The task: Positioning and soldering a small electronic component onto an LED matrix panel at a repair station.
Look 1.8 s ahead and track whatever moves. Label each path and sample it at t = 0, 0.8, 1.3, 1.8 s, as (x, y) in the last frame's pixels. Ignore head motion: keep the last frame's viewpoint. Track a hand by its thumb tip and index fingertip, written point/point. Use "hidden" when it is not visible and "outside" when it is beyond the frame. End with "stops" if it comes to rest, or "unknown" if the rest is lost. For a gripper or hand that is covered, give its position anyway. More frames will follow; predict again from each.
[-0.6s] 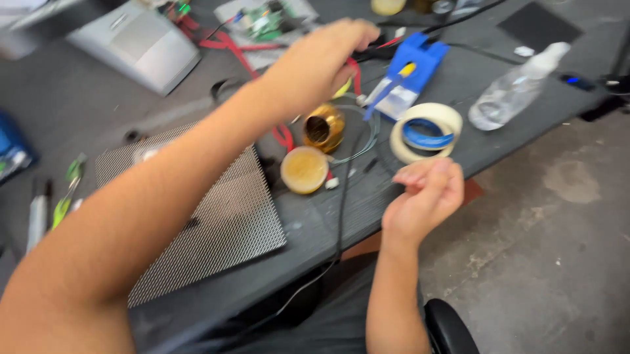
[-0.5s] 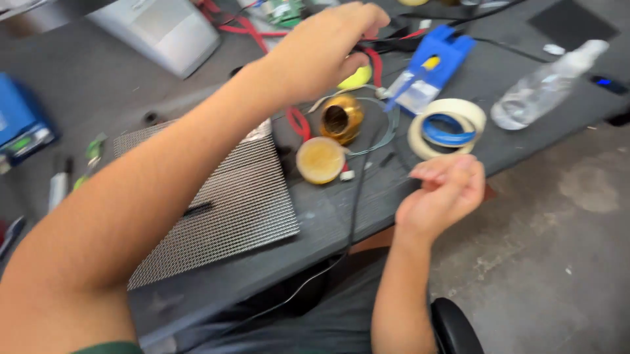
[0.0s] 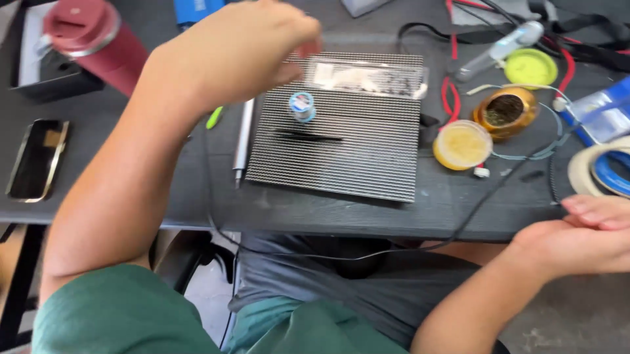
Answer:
left hand: (291, 78)/(307, 59) (230, 152)/(191, 178) (401, 180)/(405, 171) (381, 134)/(394, 77)
right hand: (628, 219)/(602, 233) outside/(620, 255) outside outside

